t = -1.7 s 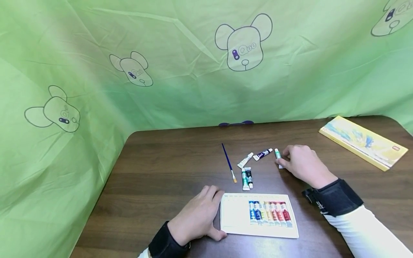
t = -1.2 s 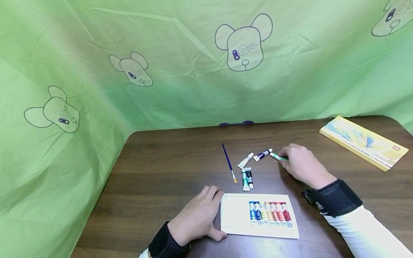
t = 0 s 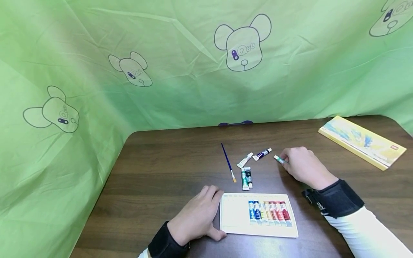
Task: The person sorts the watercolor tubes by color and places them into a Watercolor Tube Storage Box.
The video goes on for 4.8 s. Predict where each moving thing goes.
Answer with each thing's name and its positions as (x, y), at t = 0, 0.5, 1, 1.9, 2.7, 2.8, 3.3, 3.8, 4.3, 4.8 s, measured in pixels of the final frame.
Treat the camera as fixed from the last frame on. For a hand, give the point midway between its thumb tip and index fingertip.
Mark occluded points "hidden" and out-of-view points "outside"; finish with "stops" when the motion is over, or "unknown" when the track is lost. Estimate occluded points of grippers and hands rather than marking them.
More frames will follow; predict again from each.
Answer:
light green paint tube: (281, 161) (280, 164) (267, 185) (249, 212) (247, 213) stops
right hand: (287, 163) (288, 168) (271, 191) (251, 215) (250, 214) (250, 216) stops

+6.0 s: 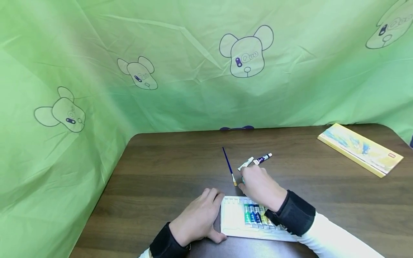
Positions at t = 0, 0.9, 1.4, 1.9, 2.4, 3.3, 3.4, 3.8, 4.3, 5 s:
dark green paint tube: (243, 180) hidden hidden hidden hidden (246, 194) (246, 201) (244, 212) (240, 214) (240, 207)
right hand: (246, 185) (248, 181) (247, 181) (246, 183) (247, 186) (252, 200) (252, 205) (251, 218) (247, 219) (246, 220)

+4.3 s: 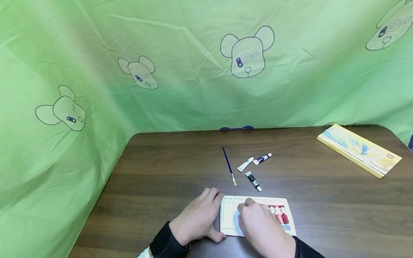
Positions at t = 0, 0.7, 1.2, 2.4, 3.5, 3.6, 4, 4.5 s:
right hand: (247, 219) (246, 219) (246, 218) (255, 198) (258, 180) (258, 179) (265, 164) (268, 164)

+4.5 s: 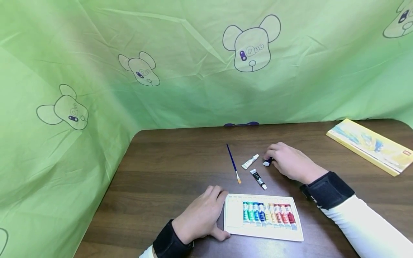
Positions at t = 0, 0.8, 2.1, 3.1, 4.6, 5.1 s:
purple paint tube: (269, 161) (269, 157) (272, 178) (245, 208) (241, 212) (241, 212)
right hand: (274, 162) (275, 160) (278, 182) (247, 210) (241, 214) (243, 212)

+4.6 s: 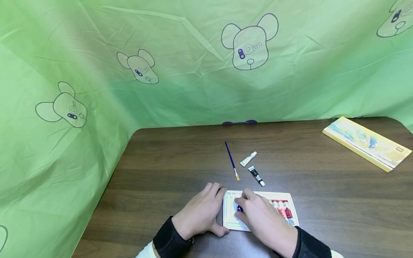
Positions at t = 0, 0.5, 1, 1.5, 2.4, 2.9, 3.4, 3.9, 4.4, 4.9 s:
black paint tube: (256, 176) (256, 176) (256, 176) (256, 176) (257, 179) (255, 177) (255, 178) (258, 175) (262, 172) (252, 184)
right hand: (240, 210) (241, 208) (243, 207) (257, 181) (261, 179) (257, 179) (259, 180) (262, 177) (267, 175) (258, 190)

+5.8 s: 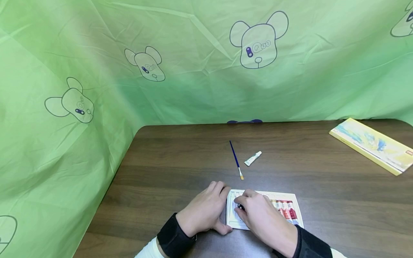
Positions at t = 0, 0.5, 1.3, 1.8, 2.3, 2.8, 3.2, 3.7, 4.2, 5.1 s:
white paint tube: (253, 158) (253, 158) (253, 158) (253, 158) (253, 158) (253, 158) (253, 158) (253, 158) (252, 160) (255, 150)
right hand: (240, 209) (239, 211) (239, 209) (239, 208) (240, 208) (241, 209) (241, 209) (247, 194) (258, 163) (266, 156)

